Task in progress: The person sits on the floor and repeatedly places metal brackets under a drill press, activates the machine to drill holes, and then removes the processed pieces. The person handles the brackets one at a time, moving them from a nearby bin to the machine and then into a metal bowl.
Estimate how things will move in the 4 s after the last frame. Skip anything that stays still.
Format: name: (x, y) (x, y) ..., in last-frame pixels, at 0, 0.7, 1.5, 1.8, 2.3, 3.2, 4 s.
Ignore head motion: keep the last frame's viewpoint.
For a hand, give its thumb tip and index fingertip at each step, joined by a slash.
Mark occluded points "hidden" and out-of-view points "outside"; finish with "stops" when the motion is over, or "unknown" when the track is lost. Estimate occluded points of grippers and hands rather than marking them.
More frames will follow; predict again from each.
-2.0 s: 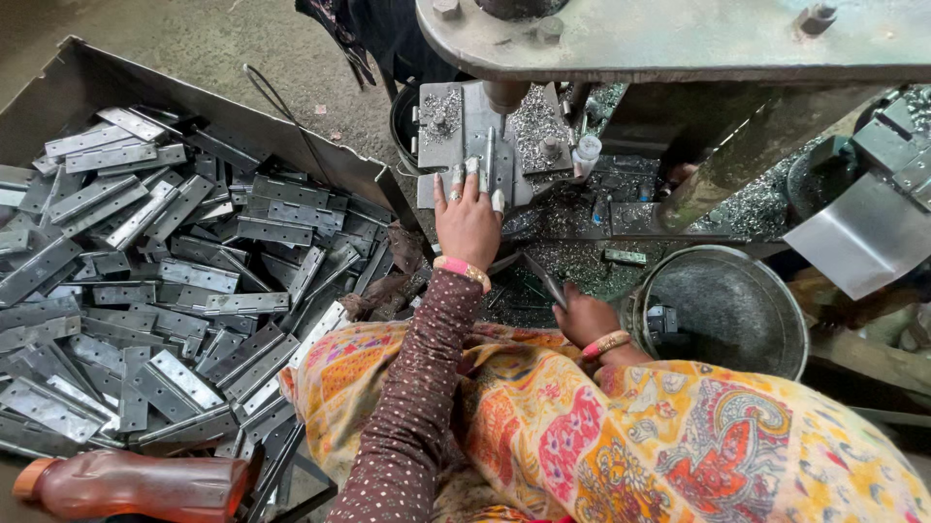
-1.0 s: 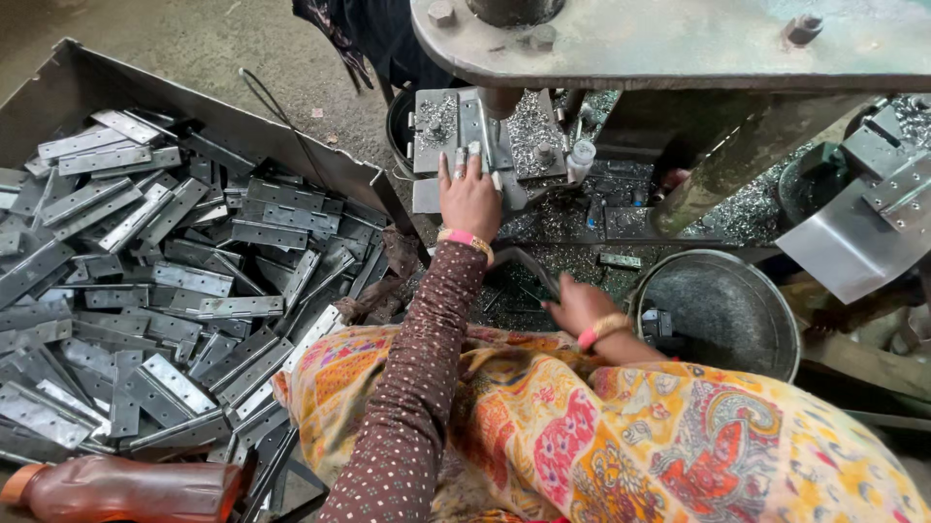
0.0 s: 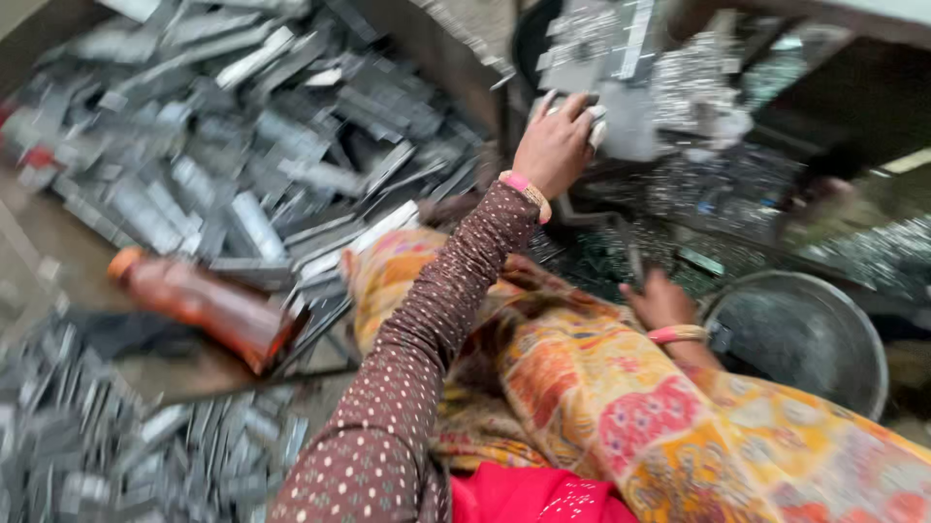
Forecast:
steel hinge: hidden hidden (549, 38) (577, 10) (580, 88) (602, 88) (644, 98)
bent metal lever handle: (633, 257) (637, 249) (639, 241) (641, 239) (641, 236) (642, 235) (650, 233)
left hand: (591, 142)/(598, 115) (391, 234)/(393, 212) (523, 77)/(532, 58) (548, 63)/(553, 47) (577, 129)/(566, 71) (598, 159)/(613, 129) (646, 140)/(619, 127)
right hand: (622, 286)/(651, 284) (629, 281)/(660, 274) (630, 273)/(659, 267) (633, 272)/(662, 267) (632, 269)/(662, 265) (633, 267)/(664, 262) (638, 267)/(672, 261)

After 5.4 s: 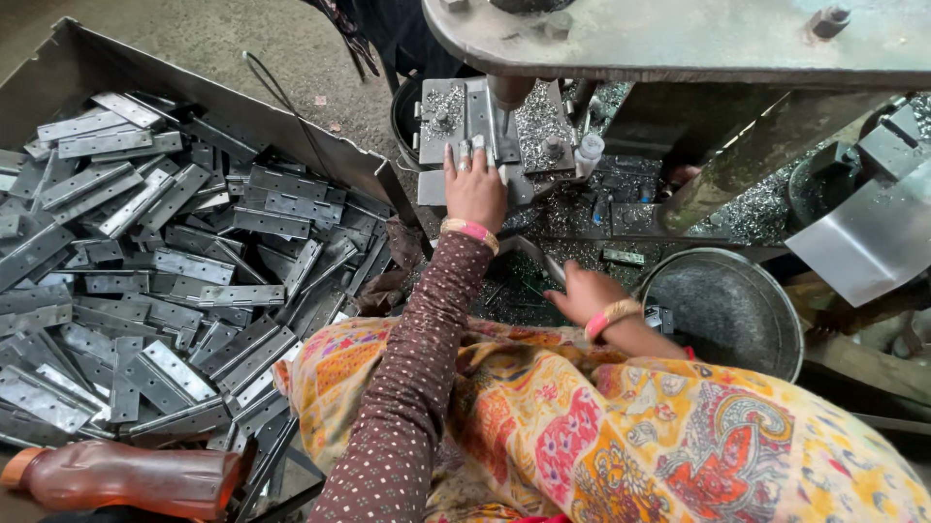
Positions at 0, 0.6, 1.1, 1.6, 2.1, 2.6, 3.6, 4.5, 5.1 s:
steel hinge: (492, 126) (488, 112) (494, 121) (502, 194) (466, 168) (489, 157) (483, 137) (491, 134) (484, 127)
left hand: (498, 180)/(488, 177) (486, 160)/(482, 164) (492, 171)/(485, 169) (491, 211)/(475, 199) (457, 191)/(434, 191) (502, 198)/(481, 183) (486, 199)/(476, 198) (492, 193)/(485, 195) (481, 183)/(474, 185)
right hand: (552, 297)/(574, 286) (549, 298)/(572, 285) (550, 291)/(570, 272) (550, 279)/(572, 247) (550, 286)/(570, 255) (552, 292)/(569, 262) (550, 312)/(563, 302) (546, 306)/(569, 294) (546, 303)/(569, 291)

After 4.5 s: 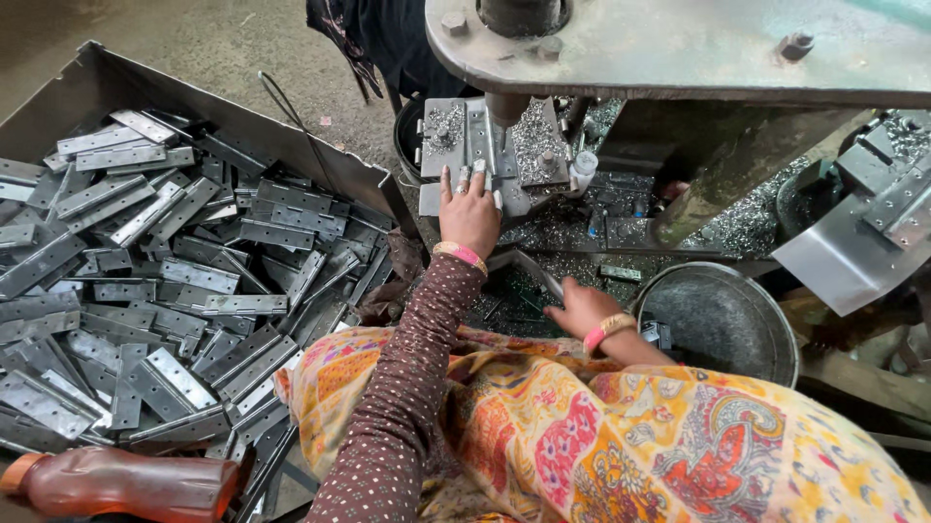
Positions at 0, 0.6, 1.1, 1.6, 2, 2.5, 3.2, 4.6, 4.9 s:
steel hinge: (489, 142) (482, 136) (481, 126) (480, 130) (511, 155) stops
bent metal lever handle: (544, 278) (544, 272) (544, 286) (542, 293) (574, 281) (597, 270) stops
left hand: (491, 200)/(485, 202) (481, 190)/(474, 192) (477, 170)/(472, 172) (475, 175)/(472, 177) (488, 270)/(486, 240) (492, 275)/(497, 267) (528, 291)/(529, 282) (423, 331)/(424, 320) (429, 330)/(430, 321)
right hand: (549, 310)/(571, 297) (548, 306)/(571, 294) (545, 316)/(565, 308) (547, 314)/(561, 306) (572, 315)/(575, 296) (724, 439)/(718, 422) (700, 430)/(699, 422) (637, 402)/(637, 405) (654, 400)/(652, 399)

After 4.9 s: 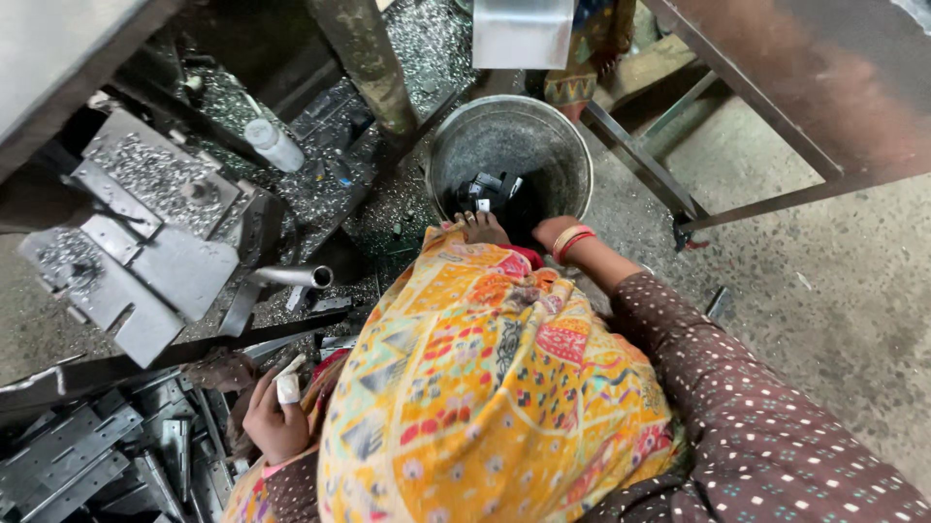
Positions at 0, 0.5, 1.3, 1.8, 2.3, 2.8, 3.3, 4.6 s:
bent metal lever handle: (291, 276) (291, 276) (291, 276) (249, 269) (280, 260) (311, 239) (300, 239) (315, 259)
left hand: (285, 383)/(282, 373) (291, 353)/(288, 338) (287, 322)/(279, 312) (300, 331)/(289, 319) (250, 387)/(222, 384) outside outside (211, 248)/(186, 252)
right hand: (541, 240)/(541, 239) (538, 199)/(518, 185) (100, 363)/(59, 352) (272, 256)/(274, 247) (302, 236)/(310, 226) (321, 218)/(353, 207) (316, 247)/(361, 227) (339, 273)/(357, 254)

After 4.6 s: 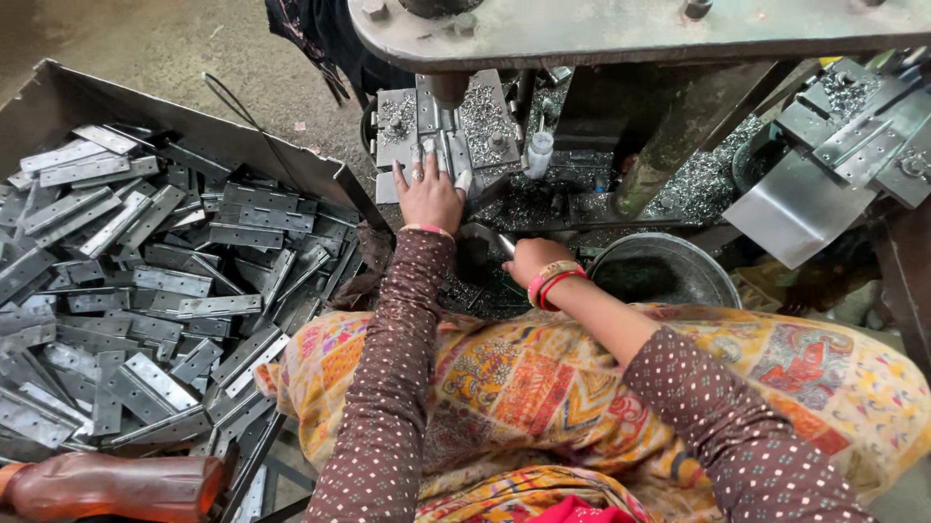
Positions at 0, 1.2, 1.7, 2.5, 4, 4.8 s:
steel hinge: (447, 158) (443, 128) (445, 130) (446, 121) (443, 114) (434, 163)
bent metal lever handle: (503, 244) (507, 259) (506, 263) (509, 260) (506, 252) (468, 219)
left hand: (462, 186)/(441, 175) (454, 179)/(443, 167) (454, 163)/(450, 152) (453, 172)/(448, 175) (443, 150)/(440, 149) (425, 203)/(421, 194)
right hand: (507, 266)/(525, 265) (518, 292)/(531, 289) (517, 286)/(532, 278) (518, 288)/(528, 284) (513, 274)/(528, 264) (490, 242)/(495, 231)

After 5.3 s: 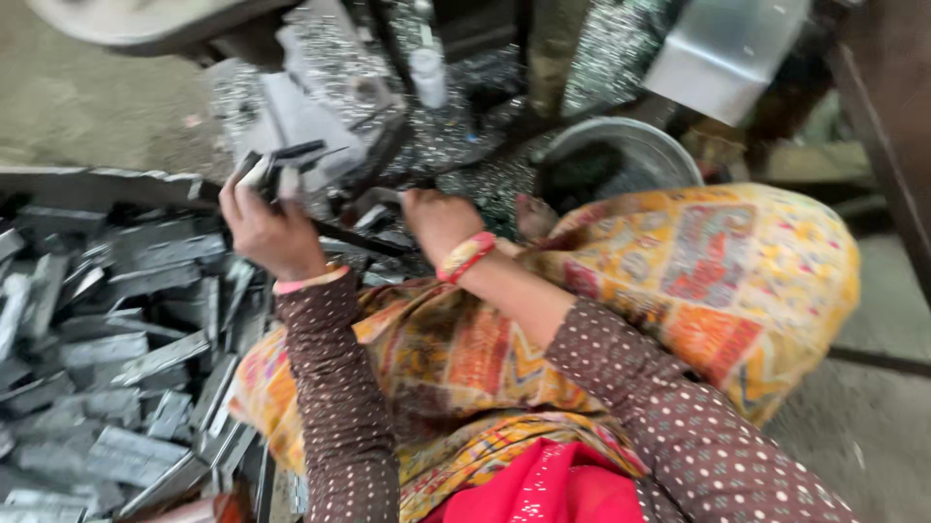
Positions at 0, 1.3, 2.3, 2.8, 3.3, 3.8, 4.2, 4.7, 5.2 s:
steel hinge: (291, 158) (309, 121) (307, 105) (301, 80) (290, 62) (298, 102) stops
bent metal lever handle: (387, 196) (436, 211) (437, 204) (444, 205) (442, 207) (456, 201) (429, 207) (419, 195) (403, 212)
left hand: (285, 173)/(260, 173) (346, 158)/(327, 154) (340, 147)/(331, 138) (341, 133)/(336, 135) (326, 117)/(330, 120) (323, 207)/(309, 195) (238, 312)/(218, 304) (248, 311)/(200, 292) (209, 330)/(202, 318)
right hand: (418, 206)/(421, 201) (449, 231)/(462, 219) (450, 223)/(466, 215) (457, 230)/(469, 219) (457, 227)/(472, 213) (464, 226)/(484, 204) (443, 225)/(460, 204) (443, 211)/(452, 202) (428, 225)/(437, 219)

